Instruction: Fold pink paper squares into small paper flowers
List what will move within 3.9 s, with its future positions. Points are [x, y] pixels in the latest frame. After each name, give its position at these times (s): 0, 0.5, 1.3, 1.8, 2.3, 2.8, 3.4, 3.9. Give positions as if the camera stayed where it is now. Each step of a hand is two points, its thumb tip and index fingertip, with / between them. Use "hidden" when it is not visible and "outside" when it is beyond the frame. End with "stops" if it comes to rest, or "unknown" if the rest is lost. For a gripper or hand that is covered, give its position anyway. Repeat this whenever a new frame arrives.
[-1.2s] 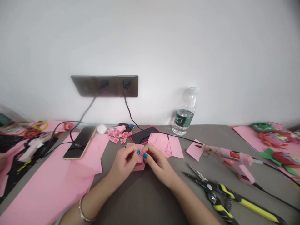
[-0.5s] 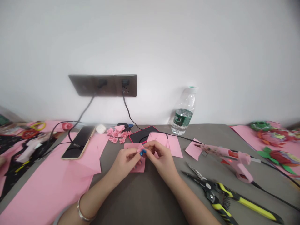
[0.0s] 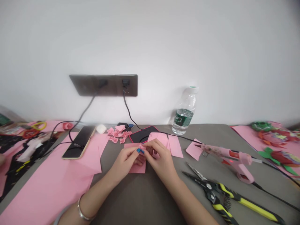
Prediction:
left hand: [143, 149]/[148, 156] [143, 148]/[148, 153] [143, 149]/[148, 152] [144, 148]/[147, 151] [144, 150]/[146, 152] [141, 145]/[143, 146] [144, 149]/[141, 146] [144, 151]/[141, 153]

